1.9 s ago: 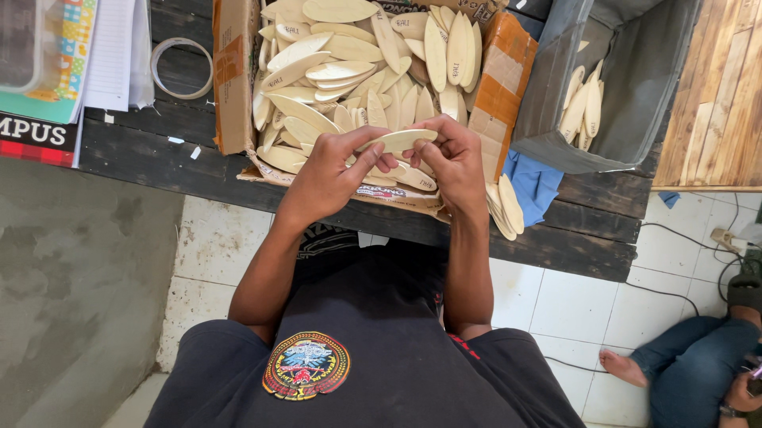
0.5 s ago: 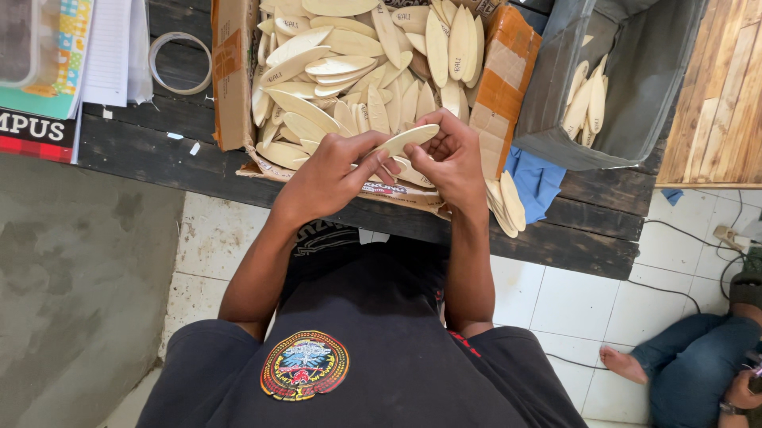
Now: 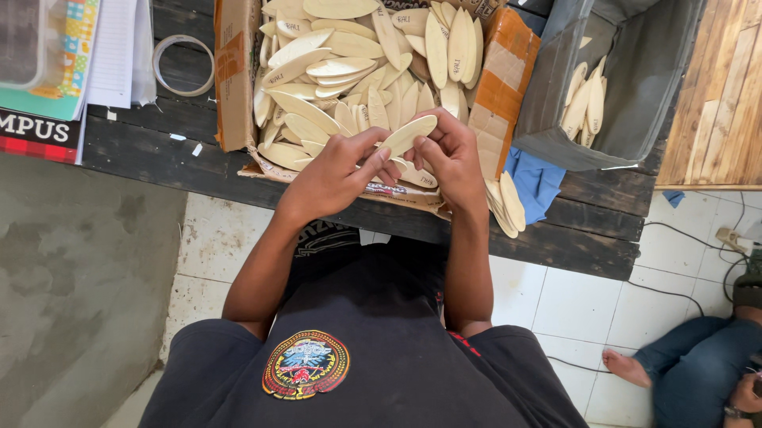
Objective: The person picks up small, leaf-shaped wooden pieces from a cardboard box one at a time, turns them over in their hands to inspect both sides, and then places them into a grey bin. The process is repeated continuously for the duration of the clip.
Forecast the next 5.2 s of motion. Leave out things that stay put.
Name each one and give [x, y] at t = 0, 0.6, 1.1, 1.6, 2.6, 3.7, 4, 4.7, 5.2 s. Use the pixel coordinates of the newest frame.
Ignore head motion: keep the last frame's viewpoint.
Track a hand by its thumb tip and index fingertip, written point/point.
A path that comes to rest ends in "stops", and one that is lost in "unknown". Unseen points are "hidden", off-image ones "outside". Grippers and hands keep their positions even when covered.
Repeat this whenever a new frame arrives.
left hand: [389, 154]/[407, 154] [392, 155]/[393, 175] [391, 160]/[391, 174] [380, 138]/[392, 163] [389, 157]/[393, 161] [391, 158]/[390, 164] [375, 139]/[401, 145] [387, 157]/[402, 149] [388, 159]/[401, 151]

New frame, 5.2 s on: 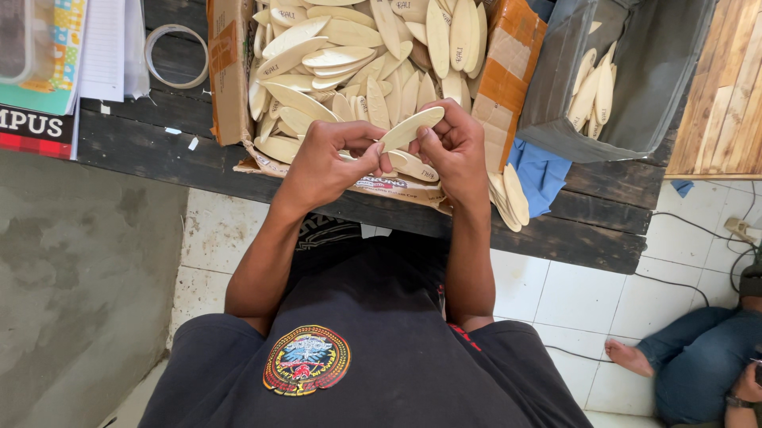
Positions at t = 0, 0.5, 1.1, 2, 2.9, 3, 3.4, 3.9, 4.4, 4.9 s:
left hand: [385, 153]/[399, 145] [380, 146]/[400, 139] [385, 155]/[397, 143] [384, 153]/[390, 146] [376, 149]/[396, 134] [378, 149]/[394, 135] [384, 147]/[395, 135] [384, 145]/[395, 138] [383, 145]/[393, 139] [374, 130]/[393, 118]

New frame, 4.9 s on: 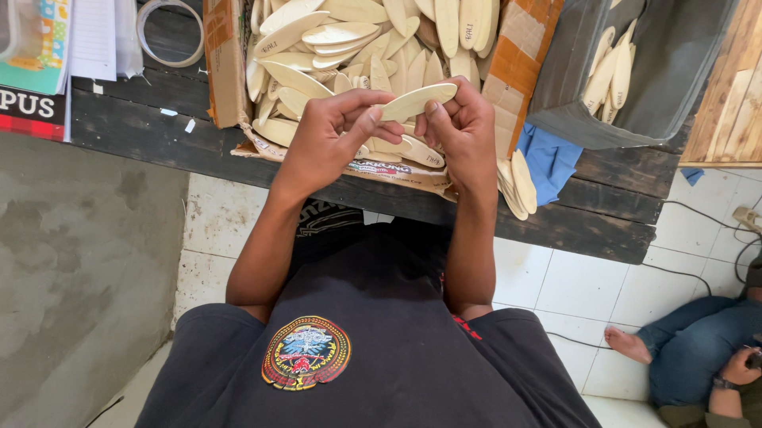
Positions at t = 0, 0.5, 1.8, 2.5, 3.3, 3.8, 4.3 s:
leaf-shaped wooden piece: [417, 102] [415, 110] stops
left hand: [379, 113]/[398, 100] [388, 112]/[392, 118] [390, 122]/[395, 120] [387, 126]/[402, 129] [384, 130]/[394, 135] [386, 125]/[401, 128] [384, 113]/[405, 112]
right hand: [431, 102]/[425, 90] [412, 114]/[423, 90] [416, 118]/[427, 102] [410, 127]/[423, 99] [407, 128]/[425, 102] [425, 122]/[425, 96] [430, 117]/[423, 97]

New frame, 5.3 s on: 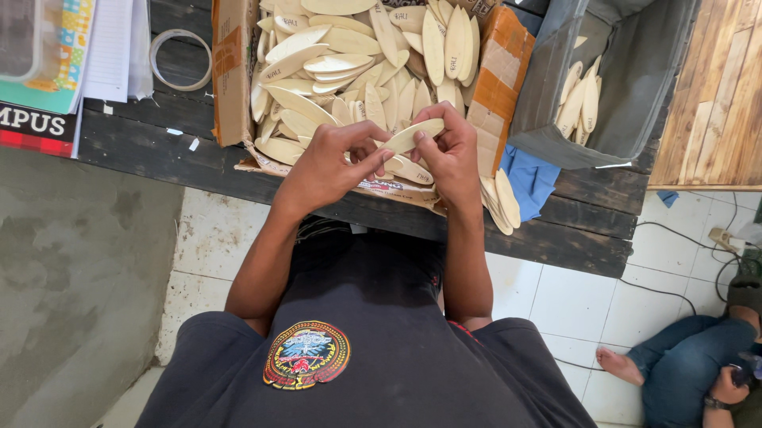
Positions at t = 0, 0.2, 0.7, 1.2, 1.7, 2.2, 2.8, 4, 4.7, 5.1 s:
leaf-shaped wooden piece: [410, 138] [397, 144] [388, 143] [393, 123] [390, 128] stops
left hand: [387, 154]/[395, 146] [391, 157]/[386, 150] [384, 141]/[381, 158] [375, 130]/[396, 115] [382, 137]/[401, 116] [383, 135]/[401, 126] [382, 134]/[398, 124] [375, 130]/[394, 131] [379, 132]/[396, 139] [372, 126]/[378, 136]
right hand: [416, 134]/[415, 124] [408, 144]/[402, 129] [411, 129]/[393, 121] [428, 119]/[416, 106] [411, 125]/[417, 106] [429, 114]/[416, 109] [419, 121]/[418, 108] [426, 119]/[415, 106] [393, 144]/[407, 103] [420, 122]/[411, 104]

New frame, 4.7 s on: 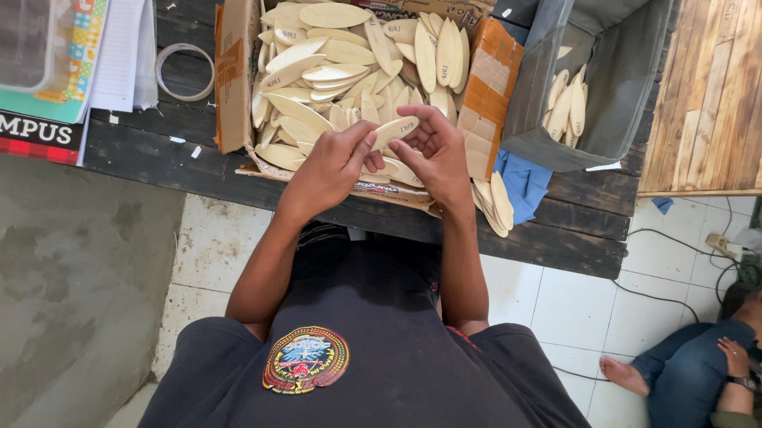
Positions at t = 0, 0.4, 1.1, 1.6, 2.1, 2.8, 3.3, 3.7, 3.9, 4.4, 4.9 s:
leaf-shaped wooden piece: [388, 133] [388, 133] [601, 83] [597, 108] [560, 118] stops
leaf-shaped wooden piece: hidden hidden hidden hidden hidden [401, 154] [409, 138] [393, 132] [394, 136] [400, 146] [396, 141]
left hand: [375, 134]/[392, 141] [368, 128]/[375, 138] [375, 126]/[383, 135] [382, 130]/[388, 136] [389, 144]/[389, 138] [368, 147]/[383, 142] [368, 120]/[375, 105] [372, 128]/[383, 124] [373, 131]/[383, 123] [380, 146]/[386, 129] [371, 131]/[376, 121]
right hand: [389, 146]/[402, 107] [414, 125]/[406, 108] [624, 95]/[635, 85] [598, 106]/[614, 114] [595, 99]/[587, 113] [396, 176]/[402, 163] [431, 142]/[433, 132] [413, 152]/[419, 132] [416, 147]/[421, 133] [420, 146]/[419, 134] [437, 144]/[429, 131]

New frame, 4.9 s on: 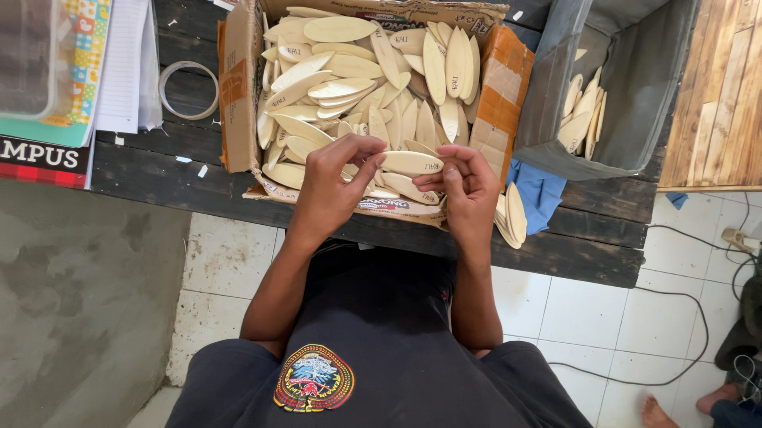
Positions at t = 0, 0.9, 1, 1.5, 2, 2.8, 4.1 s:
right hand: [451, 164]/[441, 150] [438, 166]/[434, 151] [439, 164]/[434, 151] [435, 166]/[437, 150] [442, 167]/[438, 154] [433, 170]/[433, 156] [439, 167]/[433, 156]

